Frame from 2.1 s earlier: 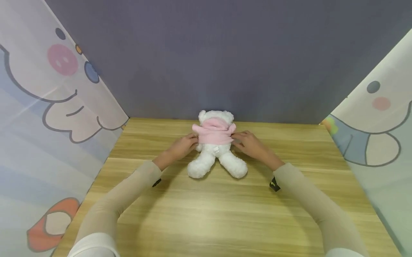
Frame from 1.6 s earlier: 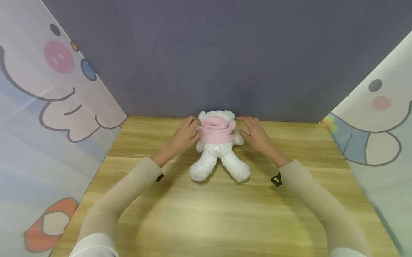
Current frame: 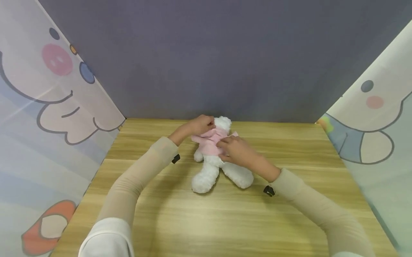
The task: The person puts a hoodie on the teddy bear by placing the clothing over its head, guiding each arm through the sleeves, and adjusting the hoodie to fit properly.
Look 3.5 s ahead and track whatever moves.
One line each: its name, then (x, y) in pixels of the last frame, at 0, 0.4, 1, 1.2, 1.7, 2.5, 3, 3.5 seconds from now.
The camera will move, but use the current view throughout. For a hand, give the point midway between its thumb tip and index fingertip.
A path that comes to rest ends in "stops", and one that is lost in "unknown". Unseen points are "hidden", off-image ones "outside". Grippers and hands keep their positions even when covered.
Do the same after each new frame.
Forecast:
white teddy bear: (216, 153) (215, 153) (215, 151) (215, 151) (216, 152) (213, 154) (218, 142) (214, 152)
small pink hoodie: (212, 143) (211, 141) (213, 138) (214, 137) (215, 140) (209, 143) (215, 128) (219, 136)
left hand: (214, 127) (213, 122) (201, 150) (205, 150) (207, 157) (189, 166) (190, 149) (206, 144)
right hand: (218, 152) (218, 154) (221, 148) (222, 151) (224, 155) (218, 155) (227, 134) unknown

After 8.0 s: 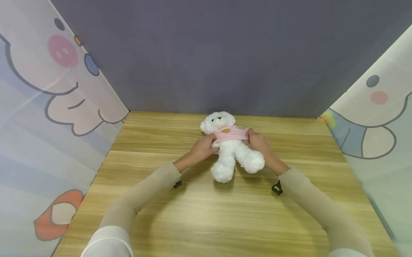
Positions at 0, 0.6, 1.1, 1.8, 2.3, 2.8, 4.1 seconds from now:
white teddy bear: (229, 144) (223, 146) (225, 147) (222, 147) stops
small pink hoodie: (230, 134) (234, 132) (233, 131) (238, 139) stops
left hand: (216, 146) (230, 136) (229, 137) (235, 142) (237, 145) (234, 143) (233, 139)
right hand: (248, 140) (240, 136) (240, 135) (246, 136) (248, 141) (248, 134) (245, 135)

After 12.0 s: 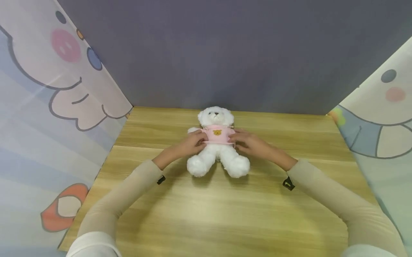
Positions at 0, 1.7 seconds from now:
right hand: (234, 145) (232, 133)

